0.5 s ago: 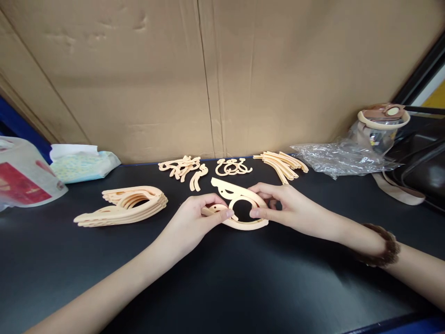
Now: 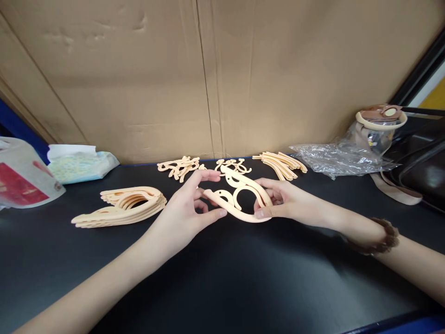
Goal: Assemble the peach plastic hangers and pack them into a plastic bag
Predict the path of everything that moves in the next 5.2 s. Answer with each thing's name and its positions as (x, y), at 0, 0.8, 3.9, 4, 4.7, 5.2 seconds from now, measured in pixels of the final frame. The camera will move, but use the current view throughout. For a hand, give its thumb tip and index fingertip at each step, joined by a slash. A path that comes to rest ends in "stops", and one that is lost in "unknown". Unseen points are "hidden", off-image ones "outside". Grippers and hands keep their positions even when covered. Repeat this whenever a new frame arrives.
folded peach plastic hanger: (241, 198) (252, 226) (121, 198) stops
left hand: (228, 206)/(222, 180) (234, 236)/(254, 207) unknown
right hand: (253, 217)/(244, 196) (256, 242)/(246, 226) (246, 249)/(236, 241) (246, 250)/(236, 241) (247, 254)/(237, 243) (247, 175)/(247, 172)

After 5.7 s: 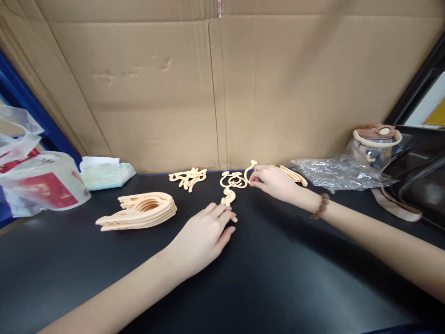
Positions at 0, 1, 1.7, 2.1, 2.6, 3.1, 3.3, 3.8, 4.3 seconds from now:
peach hanger hook: (248, 173) (250, 207) (245, 211) (248, 214) (249, 219) (250, 223) (255, 234) (258, 246) (255, 248)
peach curved hanger arm: hidden hidden hidden hidden hidden (276, 196) (265, 200) (251, 219) (240, 209)
peach curved hanger arm: hidden hidden hidden hidden hidden (284, 203) (277, 209) (274, 235) (242, 214)
peach notched hanger end piece: (228, 195) (236, 211) (234, 212) (234, 216) (242, 217) (242, 221) (242, 229) (237, 241) (237, 241)
peach notched hanger end piece: (229, 201) (238, 214) (234, 216) (235, 217) (240, 222) (240, 226) (238, 232) (233, 250) (233, 250)
left hand: (232, 228)/(235, 221) (216, 217)/(229, 209) (223, 214)/(228, 214) (229, 218)/(232, 211) (239, 229)/(247, 225) (235, 229)/(246, 225) (240, 231)/(249, 225) (235, 226)/(240, 220) (227, 210)/(229, 214)
right hand: (252, 183)/(253, 186) (258, 217)/(255, 219) (257, 217)/(254, 221) (263, 199)/(264, 200) (278, 187)/(283, 188) (270, 193)/(276, 196) (263, 208)/(257, 198) (257, 230)/(242, 212) (252, 237)/(243, 236)

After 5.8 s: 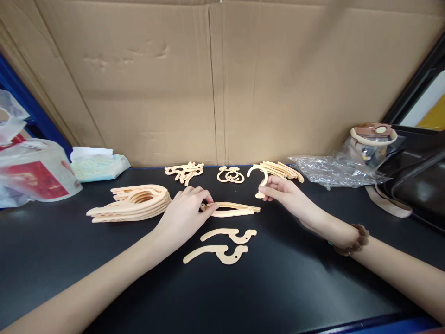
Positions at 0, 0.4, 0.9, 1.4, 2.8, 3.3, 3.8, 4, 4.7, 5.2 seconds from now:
peach hanger hook: (264, 177) (264, 177) (257, 188) (248, 199) (218, 170) (221, 175) (217, 183) (220, 185) (231, 194) (231, 193)
peach curved hanger arm: (232, 205) (220, 183) (227, 221) (233, 233) (203, 201) (202, 206) (204, 213) (201, 217) (198, 229) (199, 228)
peach curved hanger arm: (230, 213) (230, 213) (230, 213) (230, 213) (246, 206) (243, 206) (245, 208) (245, 212) (247, 215) (248, 211)
left hand: (219, 204)/(212, 209) (209, 171)/(210, 176) (244, 222)/(229, 233) (252, 233)/(238, 247) (220, 190)/(224, 196) (223, 195)/(226, 199) (222, 197)/(223, 202) (224, 198)/(227, 203) (228, 213)/(236, 213) (228, 209)/(233, 215)
right hand: (258, 188)/(262, 190) (258, 188)/(262, 190) (251, 203)/(252, 206) (244, 217)/(248, 223) (255, 214)/(252, 201) (248, 214)/(239, 197) (259, 212)/(251, 214) (251, 214)/(254, 216) (249, 219)/(254, 220) (250, 215)/(255, 216)

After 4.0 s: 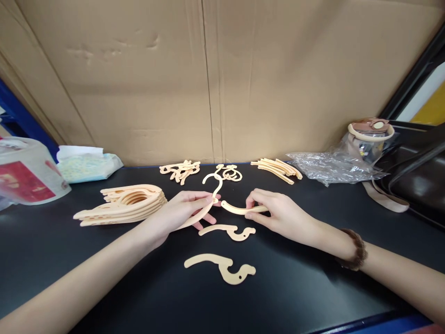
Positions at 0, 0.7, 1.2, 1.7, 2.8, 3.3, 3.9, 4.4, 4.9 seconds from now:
peach hanger hook: (217, 183) (228, 193) (228, 191) (234, 199) (221, 188) (235, 170) (260, 168) (285, 165) (290, 163)
peach curved hanger arm: (197, 217) (193, 230) (195, 228) (200, 233) (209, 220) (216, 194) (242, 203) (240, 200) (243, 198)
peach curved hanger arm: (243, 211) (245, 214) (246, 209) (247, 217) (243, 215) (252, 192) (286, 207) (329, 226) (329, 224)
left hand: (221, 197)/(224, 202) (225, 213)/(234, 212) (226, 208)/(230, 214) (228, 218)/(233, 223) (227, 213)/(220, 214) (217, 203)/(218, 198) (228, 209)/(231, 207) (226, 204)/(231, 188) (231, 237)/(232, 241)
right hand: (249, 213)/(252, 214) (247, 218)/(252, 218) (248, 213)/(253, 214) (249, 220)/(253, 220) (248, 218)/(252, 218) (255, 192)/(263, 189) (251, 202)/(245, 184) (250, 203)/(243, 197) (253, 200)/(248, 198)

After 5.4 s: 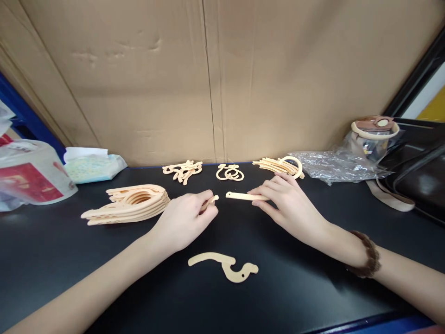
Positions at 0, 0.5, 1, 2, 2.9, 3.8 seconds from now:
peach hanger hook: (294, 164) (284, 169) (278, 174) (274, 177) (262, 181) (253, 185)
peach curved hanger arm: (247, 197) (241, 204) (240, 209) (239, 212) (240, 206) (238, 216)
peach curved hanger arm: (332, 225) (331, 226) (330, 227) (325, 224) hidden (271, 204)
peach notched hanger end piece: (209, 201) (211, 205) (213, 210) (213, 214) (212, 211) (223, 201)
left hand: (211, 204)/(204, 213) (230, 212)/(207, 216) (230, 212)/(209, 222) (226, 215)/(210, 230) (218, 210)/(217, 214) (225, 209)/(230, 203)
right hand: (255, 200)/(251, 199) (250, 208)/(245, 207) (248, 212)/(243, 210) (246, 215)/(242, 214) (249, 211)/(248, 204) (255, 213)/(246, 192)

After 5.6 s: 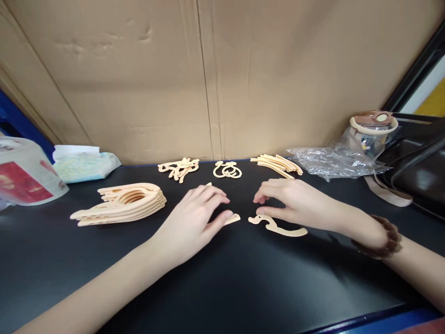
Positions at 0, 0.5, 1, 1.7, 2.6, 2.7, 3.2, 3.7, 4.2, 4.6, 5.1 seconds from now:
peach hanger hook: (201, 203) (198, 199) (195, 199) (197, 198) (201, 201) (201, 201) (205, 203) (216, 191) (214, 191) (220, 194) (259, 209)
peach curved hanger arm: hidden (184, 201) (174, 197) (173, 197) (171, 196) (170, 197) (172, 198) (176, 205) (178, 209) (177, 207) (240, 229)
peach curved hanger arm: (231, 219) (226, 222) (224, 217) (223, 217) (222, 221) (222, 222) (225, 225) (243, 215) (259, 228) (244, 227) (283, 217)
peach notched hanger end piece: (201, 193) (198, 193) (182, 186) (179, 186) (176, 186) (176, 187) (177, 188) (175, 195) (181, 203) (184, 204) (227, 216)
peach notched hanger end piece: (277, 226) (256, 218) (256, 208) (254, 215) (254, 222) (254, 223) (256, 228) (277, 200) (272, 203) (264, 223) (278, 200)
left hand: (229, 212)/(229, 204) (235, 220)/(236, 221) (235, 217)/(232, 219) (236, 218)/(242, 215) (237, 221)/(239, 225) (238, 221)/(240, 226) (240, 223)/(239, 229) (234, 225)/(239, 221) (237, 232)/(250, 231) (237, 229)/(236, 220) (230, 228)/(233, 205)
right hand: (258, 213)/(259, 208) (272, 221)/(278, 224) (255, 203)/(270, 210) (251, 207)/(272, 225) (254, 215)/(276, 225) (255, 214)/(275, 225) (256, 219)/(274, 227) (269, 212)/(286, 207) (264, 206)/(255, 186) (256, 235)/(234, 210) (273, 186)/(273, 187)

